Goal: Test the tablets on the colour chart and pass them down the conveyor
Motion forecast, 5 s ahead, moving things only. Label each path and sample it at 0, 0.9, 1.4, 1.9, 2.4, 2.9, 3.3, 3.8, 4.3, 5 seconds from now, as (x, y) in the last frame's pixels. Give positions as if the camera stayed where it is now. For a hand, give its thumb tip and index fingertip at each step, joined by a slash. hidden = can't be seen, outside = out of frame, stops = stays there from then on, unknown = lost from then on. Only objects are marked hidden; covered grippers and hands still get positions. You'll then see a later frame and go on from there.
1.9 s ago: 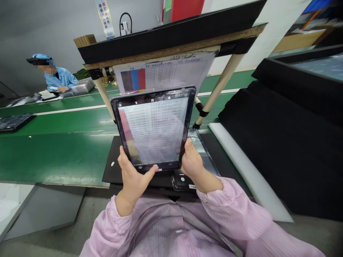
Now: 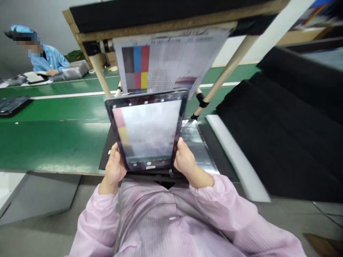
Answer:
black tablet: (147, 131) (142, 149) (137, 143) stops
black tablet: (195, 147) (195, 147) (195, 147) (193, 144) (156, 119) (155, 119) (155, 119) (167, 135) (190, 144) (191, 147)
left hand: (117, 150)/(122, 140) (121, 146)/(121, 142) (173, 169)/(164, 150) (177, 158)/(162, 142) (153, 154)/(122, 133) (153, 152)/(122, 134) (155, 154)/(121, 135) (131, 147)/(127, 136) (158, 147)/(151, 139) (143, 155)/(144, 145)
right hand: (178, 136)/(160, 132) (205, 126)/(215, 102) (224, 143)/(217, 139) (207, 136)/(206, 128) (194, 121)/(165, 122) (188, 123)/(161, 125) (188, 123)/(160, 125) (220, 131)/(207, 102) (231, 126)/(229, 101) (193, 147)/(183, 143)

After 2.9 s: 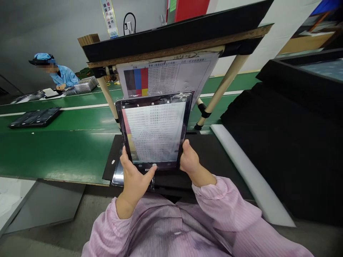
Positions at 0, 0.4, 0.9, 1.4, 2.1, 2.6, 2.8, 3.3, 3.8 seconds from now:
black tablet: (155, 133) (154, 133) (166, 149) (191, 157) (194, 160) stops
left hand: (153, 164)/(124, 146) (156, 166)/(123, 147) (132, 159)/(128, 148) (158, 160)/(152, 151) (144, 168)/(145, 157) (130, 159)/(130, 154) (133, 162)/(134, 157) (143, 164)/(145, 157) (131, 185)/(130, 160)
right hand: (185, 137)/(162, 137) (185, 137)/(161, 137) (212, 148)/(201, 118) (227, 141)/(225, 116) (195, 160)/(185, 156) (219, 162)/(202, 157) (220, 165)/(204, 162) (216, 193)/(210, 164) (213, 195)/(211, 167)

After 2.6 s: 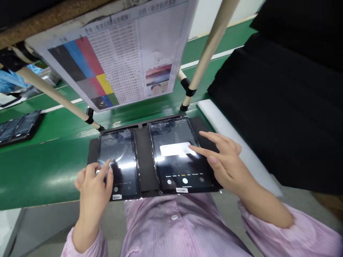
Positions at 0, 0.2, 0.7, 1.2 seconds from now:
left hand: (108, 169)/(109, 162) (111, 174)/(113, 165) (124, 172)/(126, 161) (118, 194)/(109, 170)
right hand: (207, 155)/(188, 149) (208, 157)/(191, 153) (206, 189)/(197, 157) (203, 188)/(199, 158)

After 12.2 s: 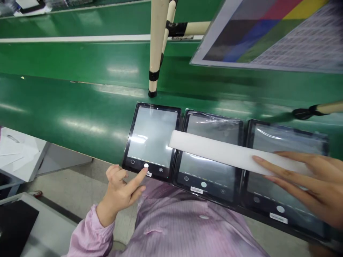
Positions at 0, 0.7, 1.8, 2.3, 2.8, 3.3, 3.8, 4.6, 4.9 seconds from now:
black tablet: (152, 140) (152, 140) (152, 140) (152, 140) (152, 140) (152, 140) (152, 140) (152, 140) (155, 148)
long white foam strip: (249, 159) (276, 163) outside outside outside outside stops
left hand: (141, 181)/(146, 167) (178, 197)/(181, 185) (306, 238)/(318, 229) (261, 225)/(275, 220) (226, 213)/(236, 201) (171, 196)/(166, 180) (159, 186)/(158, 172) (130, 153)/(119, 140) (133, 163)/(120, 147)
right hand: (273, 172)/(261, 159) (290, 177)/(282, 163) outside outside outside (331, 223)/(335, 187) (334, 216)/(327, 188) outside/(329, 186) outside/(339, 182)

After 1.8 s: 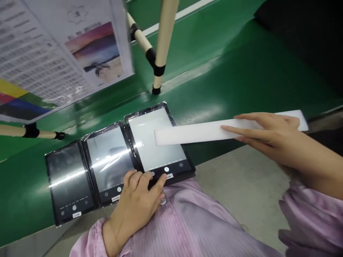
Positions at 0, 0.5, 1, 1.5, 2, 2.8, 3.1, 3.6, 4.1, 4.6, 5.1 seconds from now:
black tablet: (70, 182) (70, 182) (70, 182) (70, 182) (70, 182) (70, 182) (71, 187) (49, 206) (20, 195) (39, 191) (41, 191)
long white foam strip: (230, 129) (247, 131) (218, 96) (212, 119) stops
left hand: (159, 188)/(165, 176) (141, 198)/(149, 186) (129, 203)/(132, 188) (90, 223)/(88, 209) (85, 218)/(86, 204) (53, 207)/(49, 199) (50, 219)/(44, 208) (13, 240)/(26, 210) outside (95, 220)/outside unknown
right hand: (242, 133)/(223, 130) (258, 136)/(238, 130) (218, 126)/(222, 111) (176, 163)/(177, 135) (176, 157)/(174, 138) (178, 148)/(175, 136) (176, 142)/(177, 131) (152, 164)/(153, 135) (89, 232)/(80, 172) (87, 227)/(89, 189) (93, 218)/(93, 192)

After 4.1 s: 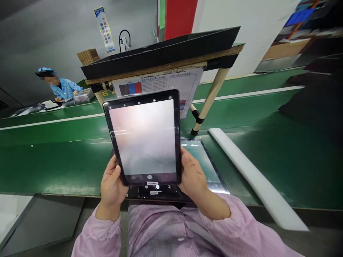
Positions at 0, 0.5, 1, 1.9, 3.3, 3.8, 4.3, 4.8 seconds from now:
black tablet: (146, 138) (149, 141) (150, 142) (137, 159) (115, 168) stops
black tablet: (158, 191) (158, 191) (158, 191) hidden (156, 165) (166, 182) (155, 152) (150, 148)
left hand: (120, 163)/(120, 153) (154, 178)/(115, 155) unknown
right hand: (181, 152)/(167, 142) (181, 150)/(164, 153) (181, 151)/(167, 155) (159, 153)/(159, 123) (160, 131)/(160, 137) (172, 144)/(177, 135) (191, 153)/(181, 119) (184, 133)/(162, 134)

